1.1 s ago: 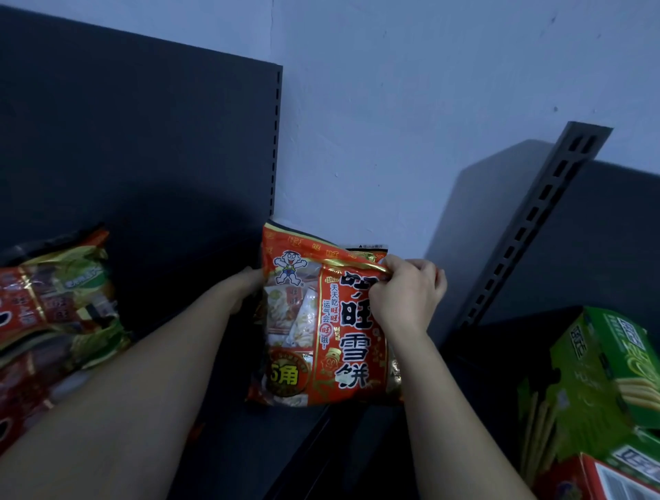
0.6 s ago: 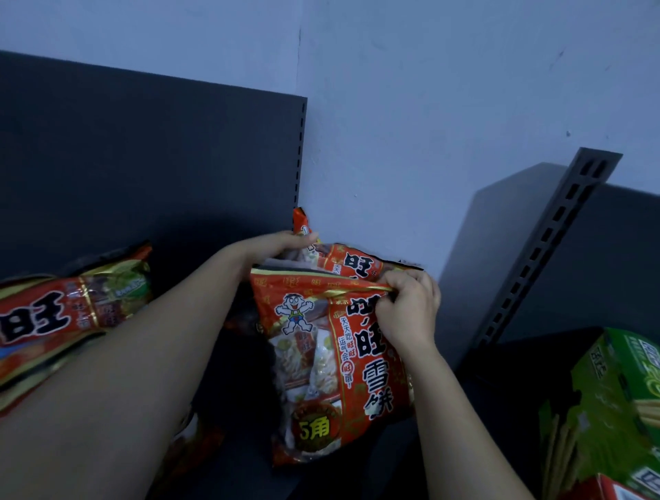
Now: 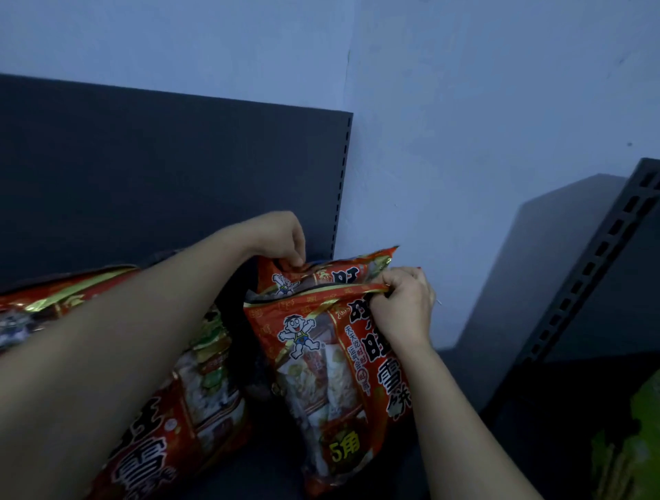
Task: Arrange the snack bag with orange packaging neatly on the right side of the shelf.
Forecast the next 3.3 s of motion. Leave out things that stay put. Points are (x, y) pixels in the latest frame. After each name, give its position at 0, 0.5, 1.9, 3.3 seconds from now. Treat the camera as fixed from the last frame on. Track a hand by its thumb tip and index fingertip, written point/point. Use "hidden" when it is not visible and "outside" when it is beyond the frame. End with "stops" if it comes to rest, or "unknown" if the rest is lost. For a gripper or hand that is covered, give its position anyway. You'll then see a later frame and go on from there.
orange rice cracker bag: (332, 376) (325, 374) (291, 330) (293, 307)
orange rice cracker bag: (325, 276) (319, 275) (275, 245) (277, 232)
left hand: (310, 265)/(307, 265) (310, 272)/(289, 280) (290, 198)/(252, 216) (209, 381)/(209, 289)
right hand: (381, 294)/(366, 291) (367, 290)/(354, 285) (335, 261)/(327, 247) (271, 358)/(313, 296)

